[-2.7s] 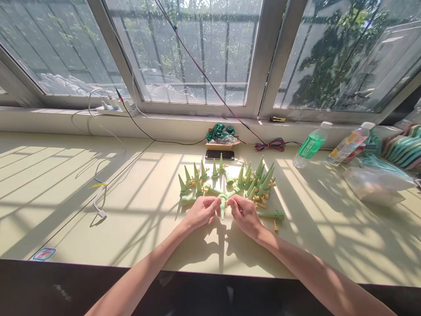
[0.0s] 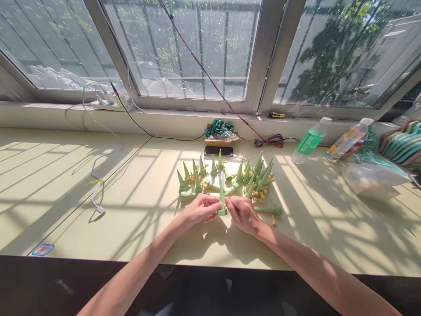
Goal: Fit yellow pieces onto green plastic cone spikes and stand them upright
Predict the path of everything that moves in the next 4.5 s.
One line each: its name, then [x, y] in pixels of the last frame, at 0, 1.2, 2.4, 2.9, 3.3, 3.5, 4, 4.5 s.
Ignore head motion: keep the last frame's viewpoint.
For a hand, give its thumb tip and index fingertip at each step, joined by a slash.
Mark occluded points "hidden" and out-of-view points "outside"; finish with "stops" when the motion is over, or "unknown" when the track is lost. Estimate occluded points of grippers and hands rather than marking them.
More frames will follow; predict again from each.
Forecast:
green plastic cone spike: [222, 203] [220, 193] [211, 191] [211, 191] [212, 193] stops
left hand: [225, 205]/[228, 213] [222, 200]/[227, 198] [216, 199]/[216, 197] [216, 198]/[216, 198] [217, 199]/[219, 199] stops
right hand: [226, 201]/[236, 215] [221, 209]/[222, 207] [227, 200]/[225, 203] [227, 200]/[225, 203] [225, 201]/[222, 201] [225, 200]/[222, 201] [225, 195]/[224, 204] [224, 196]/[225, 206]

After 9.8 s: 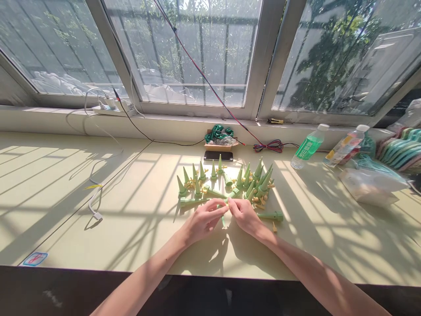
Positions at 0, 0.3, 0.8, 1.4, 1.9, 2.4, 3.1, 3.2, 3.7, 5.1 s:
green plastic cone spike: [222, 212] [221, 213] [216, 176] [219, 178] [219, 183] stops
green plastic cone spike: [187, 202] [187, 202] [187, 202] [187, 202] [189, 202] [190, 202] [222, 210] [224, 212] stops
green plastic cone spike: [197, 189] [197, 189] [197, 189] [197, 189] [197, 189] [197, 189] [197, 189] [197, 189] [199, 189] [209, 188]
left hand: [215, 215]/[233, 211] [215, 213]/[231, 209] [217, 180]/[218, 180] [219, 180]/[218, 172] [207, 184]/[208, 182] [188, 206]/[191, 202] [218, 216]/[217, 211] [208, 207]/[208, 207] [193, 194]/[201, 193] [201, 199]/[199, 193]
right hand: [227, 199]/[238, 212] [227, 196]/[235, 214] [219, 210]/[231, 224] [214, 220]/[230, 229] [226, 205]/[220, 204] [224, 209]/[218, 201] [229, 202]/[224, 198] [231, 202]/[225, 197] [228, 206]/[223, 194] [225, 207]/[221, 194]

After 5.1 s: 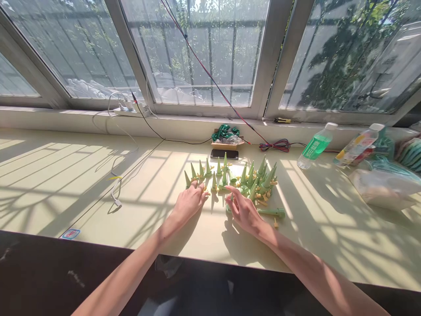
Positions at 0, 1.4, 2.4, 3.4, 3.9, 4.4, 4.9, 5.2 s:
green plastic cone spike: [230, 205] [230, 200] [227, 195] [211, 186] [211, 187] stops
left hand: [206, 193]/[204, 188] [223, 202]/[223, 199] [227, 203]/[229, 199] [218, 191]/[214, 193] [214, 186]/[209, 195] [215, 185]/[210, 194] stops
right hand: [228, 200]/[224, 188] [231, 196]/[230, 181] [230, 198]/[227, 198] [225, 207]/[220, 205] [226, 207]/[218, 205] [224, 205]/[221, 204] [226, 207]/[223, 205] [226, 201]/[222, 199]

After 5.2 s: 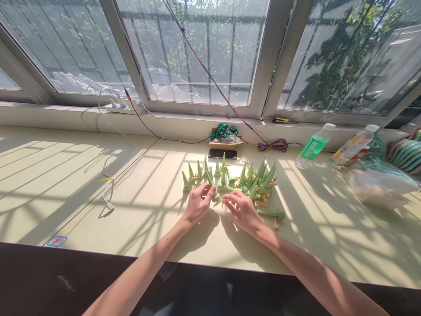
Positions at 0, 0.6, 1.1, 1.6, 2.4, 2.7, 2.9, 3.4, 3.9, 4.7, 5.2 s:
green plastic cone spike: [214, 190] [218, 193] [219, 195] [219, 194] [219, 196] [216, 195] [216, 195] [221, 200] [218, 197] [220, 198] [223, 193]
left hand: [217, 187]/[211, 198] [222, 192]/[213, 201] [223, 194]/[214, 203] [223, 196]/[222, 198] [223, 196]/[222, 197] [222, 192]/[221, 193] [222, 192]/[221, 193] [225, 202]/[227, 202] [223, 194]/[222, 196] [222, 199]/[224, 199] [218, 191]/[218, 193]
right hand: [226, 202]/[221, 201] [229, 199]/[227, 198] [229, 198]/[227, 198] [229, 197]/[229, 198] [228, 195]/[228, 204] [224, 202]/[221, 197] [224, 202]/[222, 198] [228, 198]/[233, 211] [226, 199]/[223, 194] [227, 199]/[228, 210] [233, 193]/[232, 201]

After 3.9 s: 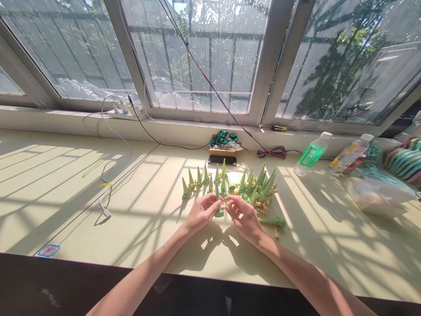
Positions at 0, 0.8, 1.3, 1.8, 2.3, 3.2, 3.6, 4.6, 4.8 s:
green plastic cone spike: [218, 205] [220, 206] [224, 200] [224, 206] [226, 207] [224, 206] [225, 208] [226, 210] [227, 213]
left hand: [224, 201]/[222, 203] [223, 207]/[224, 207] [219, 198]/[219, 200] [224, 202]/[220, 216] [226, 208]/[226, 206] [225, 206]/[222, 214] [226, 213]/[231, 207] [227, 208]/[222, 217] [226, 212]/[223, 214]
right hand: [226, 206]/[224, 202] [228, 207]/[229, 218] [233, 200]/[232, 209] [232, 203]/[231, 210] [233, 201]/[235, 214] stops

